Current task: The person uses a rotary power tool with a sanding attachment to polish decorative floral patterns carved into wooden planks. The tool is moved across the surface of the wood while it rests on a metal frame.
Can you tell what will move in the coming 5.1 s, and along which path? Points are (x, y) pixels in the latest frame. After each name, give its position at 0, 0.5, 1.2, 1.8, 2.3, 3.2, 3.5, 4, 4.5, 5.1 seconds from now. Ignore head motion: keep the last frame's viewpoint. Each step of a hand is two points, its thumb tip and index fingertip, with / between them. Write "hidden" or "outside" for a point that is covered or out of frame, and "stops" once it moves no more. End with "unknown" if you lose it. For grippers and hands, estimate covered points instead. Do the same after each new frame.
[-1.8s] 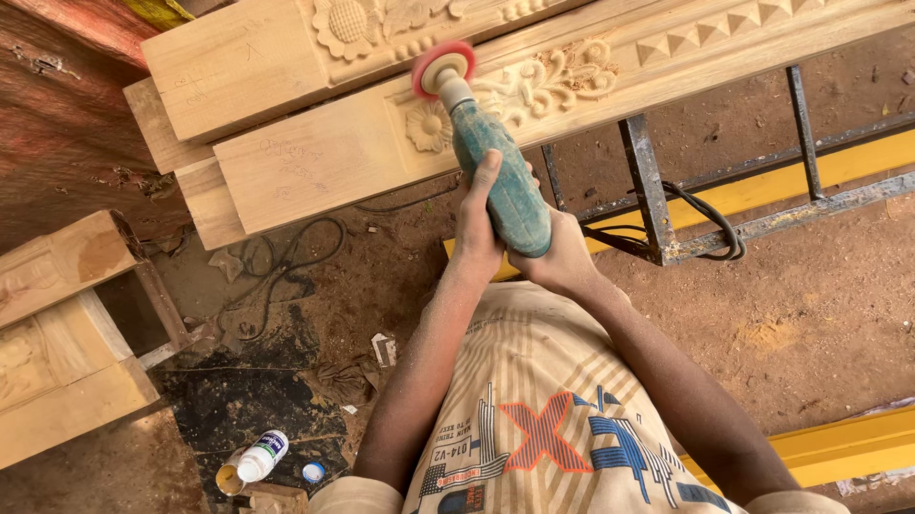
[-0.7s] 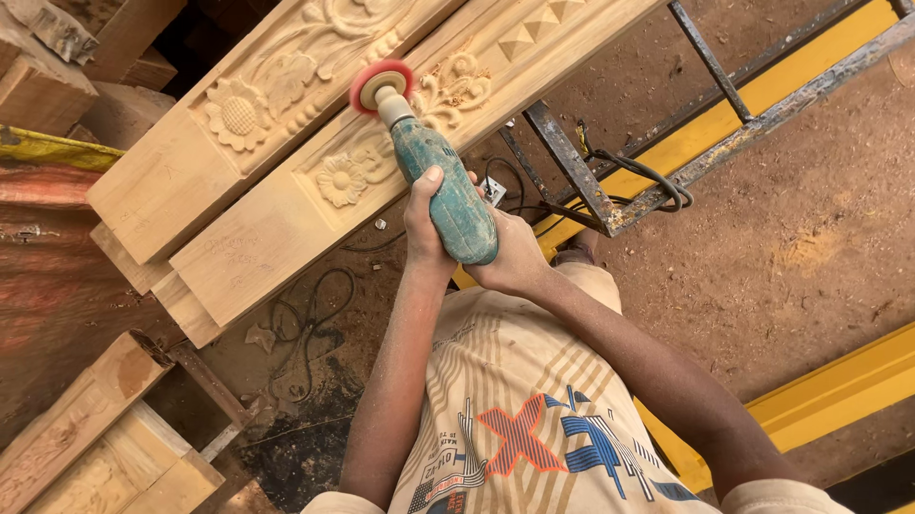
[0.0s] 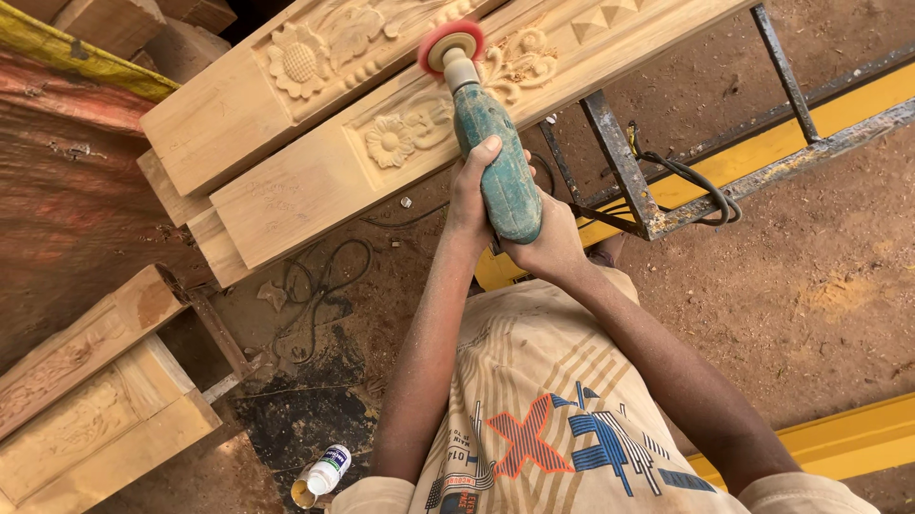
teal power drill with red brush wheel: (489, 143) (524, 148) (631, 184) (608, 210) (612, 218) (611, 228) (605, 235) (621, 248) (580, 237) (578, 301)
left hand: (491, 143)/(511, 139) (533, 168)/(538, 145) (637, 253)/(605, 165) (619, 264)/(572, 189) (619, 275)/(578, 213) (615, 281)/(588, 214) (595, 289)/(583, 224) (552, 345)/(586, 258) (548, 339)/(559, 243) (547, 355)/(555, 284)
right hand: (501, 231)/(506, 203) (524, 242)/(526, 210) (671, 181)/(632, 141) (637, 148)/(606, 155) (628, 142)/(625, 153) (636, 130)/(643, 149) (635, 139)/(634, 155) (662, 158)/(665, 175) (630, 126)/(622, 126) (627, 240)/(624, 240)

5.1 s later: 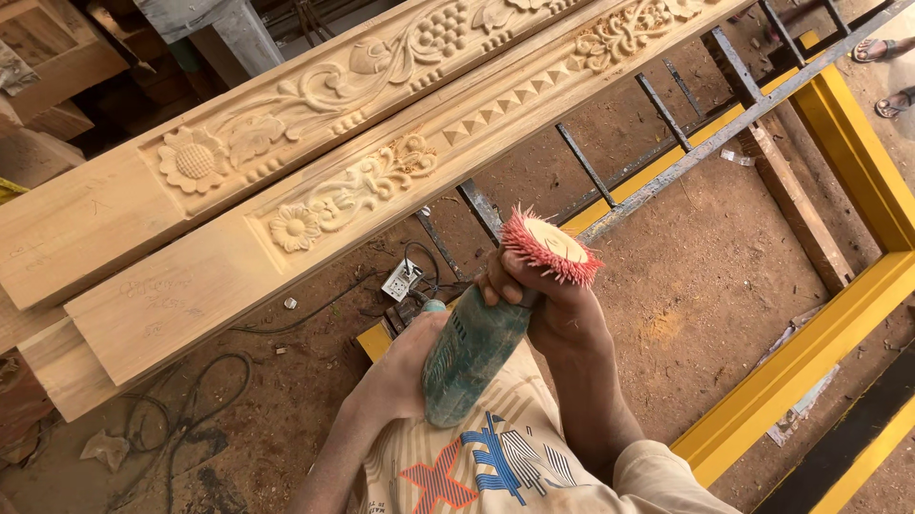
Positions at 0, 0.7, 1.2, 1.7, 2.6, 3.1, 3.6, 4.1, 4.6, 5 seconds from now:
teal power drill with red brush wheel: (489, 326) (488, 268) (477, 257) (463, 258) (472, 268) (465, 279) (455, 279) (473, 267) (482, 256) (452, 278)
left hand: (470, 390)/(467, 323) (496, 358)/(461, 315) (494, 343)/(463, 304) (499, 333)/(478, 301) (506, 323)/(486, 301) (506, 329)/(480, 301) (494, 329)/(473, 309) (507, 335)/(486, 301) (517, 328)/(498, 292) (488, 334)/(471, 305)
right hand: (517, 260)/(515, 263) (519, 231)/(471, 219) (472, 216)/(454, 223) (438, 235)/(446, 232) (438, 250)/(452, 241) (427, 265)/(438, 250) (421, 266)/(432, 253) (435, 250)/(447, 238) (446, 238)/(461, 229) (418, 259)/(435, 244)

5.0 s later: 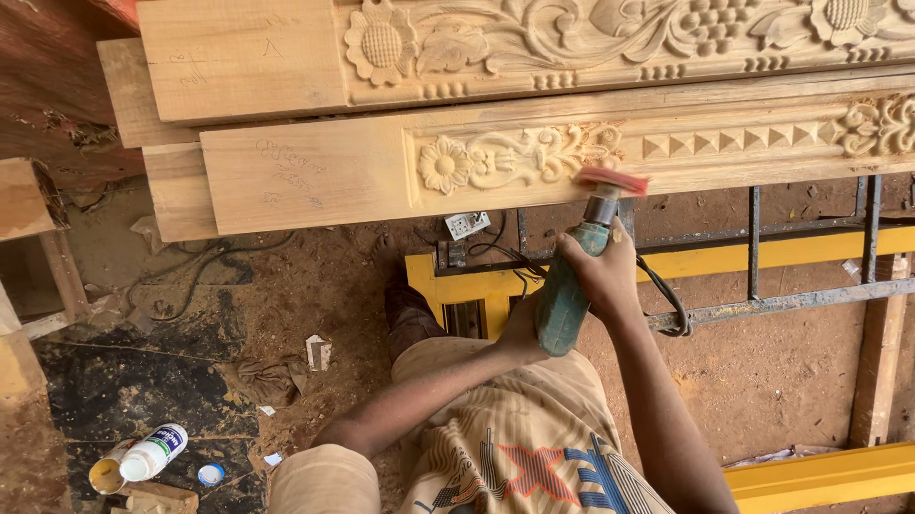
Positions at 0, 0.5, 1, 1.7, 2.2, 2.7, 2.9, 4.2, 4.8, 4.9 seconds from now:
teal power drill with red brush wheel: (576, 268) (638, 231) (639, 223) (647, 215) (641, 210) (637, 211) (634, 209) (620, 209) (619, 202) (612, 204)
left hand: (577, 337)/(569, 297) (628, 324)/(618, 282) (632, 308)/(621, 270) (636, 301)/(620, 272) (632, 297)/(623, 267) (630, 297)/(625, 266) (628, 296)/(624, 267) (613, 303)/(607, 273) (614, 297)/(604, 267) (611, 294)/(601, 266)
right hand: (563, 238)/(584, 230) (631, 203)/(636, 198) (632, 189)/(637, 189) (631, 175)/(639, 182) (621, 170)/(638, 184) (617, 170)/(654, 168) (611, 169)/(649, 169) (584, 216)/(642, 193) (583, 210)/(638, 186) (579, 211)/(638, 185)

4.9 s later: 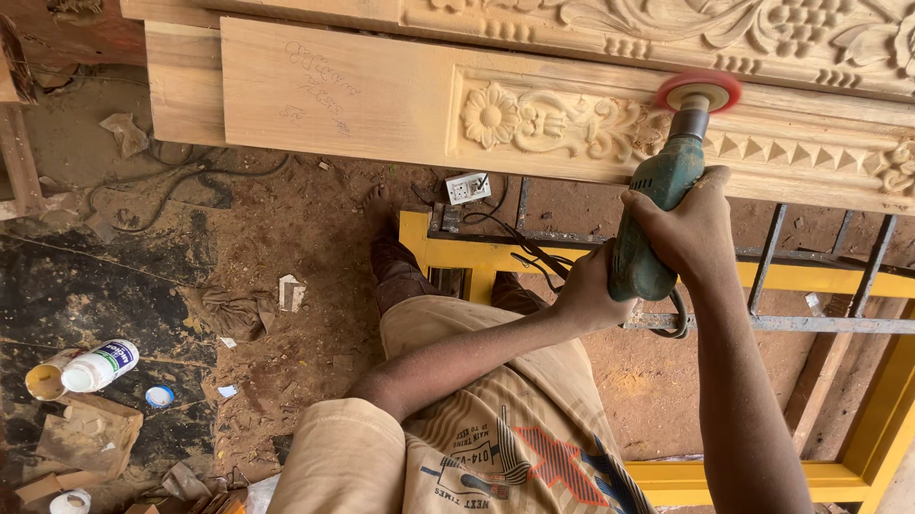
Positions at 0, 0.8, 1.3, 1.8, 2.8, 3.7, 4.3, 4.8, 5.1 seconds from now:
teal power drill with red brush wheel: (661, 196) (643, 188) (657, 198) (642, 175) (660, 192) (668, 198) (661, 190) (633, 192) (644, 188)
left hand: (636, 289)/(630, 258) (624, 278)/(618, 249) (628, 282)/(628, 250) (616, 267)/(613, 244) (643, 293)/(637, 247) (664, 300)/(651, 255) (655, 297)/(643, 256) (635, 292)/(622, 254) (638, 290)/(627, 253)
right hand: (629, 196)/(694, 180) (613, 191)/(676, 172) (634, 191)/(688, 178) (620, 180)/(685, 166) (631, 190)/(690, 171) (644, 190)/(703, 177) (633, 197)/(693, 176) (610, 193)/(674, 176) (618, 193)/(670, 173)

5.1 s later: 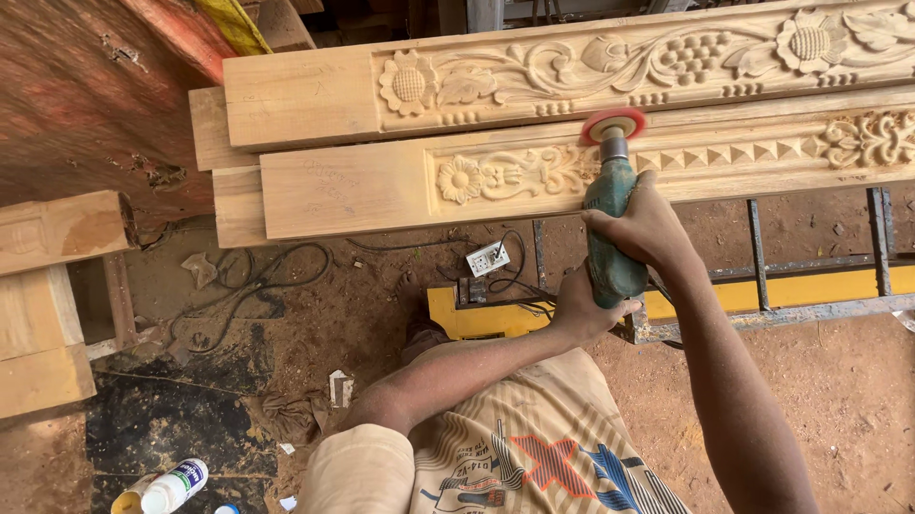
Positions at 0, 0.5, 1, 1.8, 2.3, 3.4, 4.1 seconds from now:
teal power drill with red brush wheel: (612, 211) (600, 210) (607, 210) (607, 202) (606, 203) (612, 204) (591, 195)
left hand: (637, 303)/(619, 272) (620, 301)/(607, 269) (618, 296)/(605, 266) (596, 297)/(594, 261) (594, 298)/(591, 270) (620, 293)/(611, 273) (586, 292)/(577, 261)
right hand: (587, 219)/(633, 195) (574, 213)/(627, 190) (583, 209)/(627, 193) (579, 196)/(613, 182) (579, 201)/(606, 196) (588, 200)/(635, 177) (564, 189)/(616, 174)

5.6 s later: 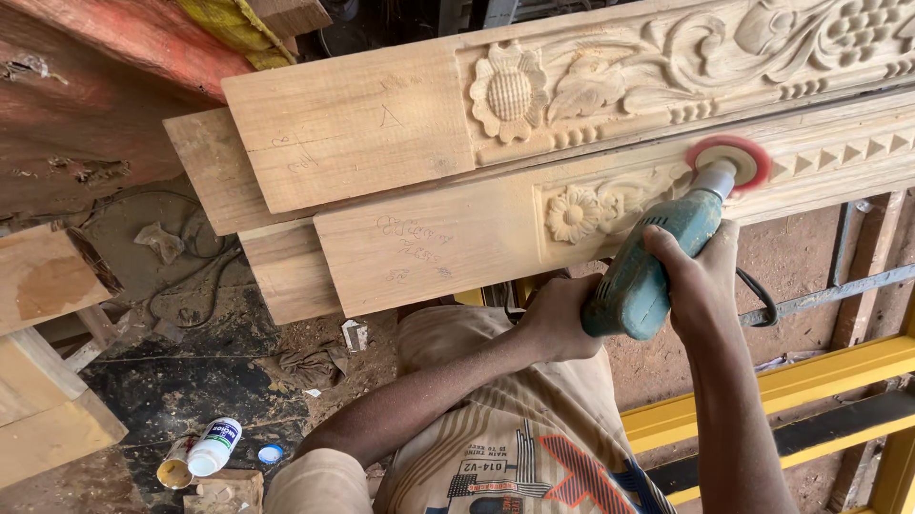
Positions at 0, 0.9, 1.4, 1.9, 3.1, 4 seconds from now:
teal power drill with red brush wheel: (666, 243) (671, 256) (687, 259) (666, 245) (658, 268) (710, 275)
left hand: (603, 320)/(606, 297) (641, 345)/(641, 323) (672, 345)/(664, 308) (627, 338)/(621, 301) (639, 349)/(625, 319) (692, 345)/(681, 310)
right hand: (652, 233)/(690, 215) (650, 253)/(708, 230) (666, 273)/(710, 225) (651, 243)/(695, 216) (667, 304)/(693, 252) (698, 303)/(725, 243)

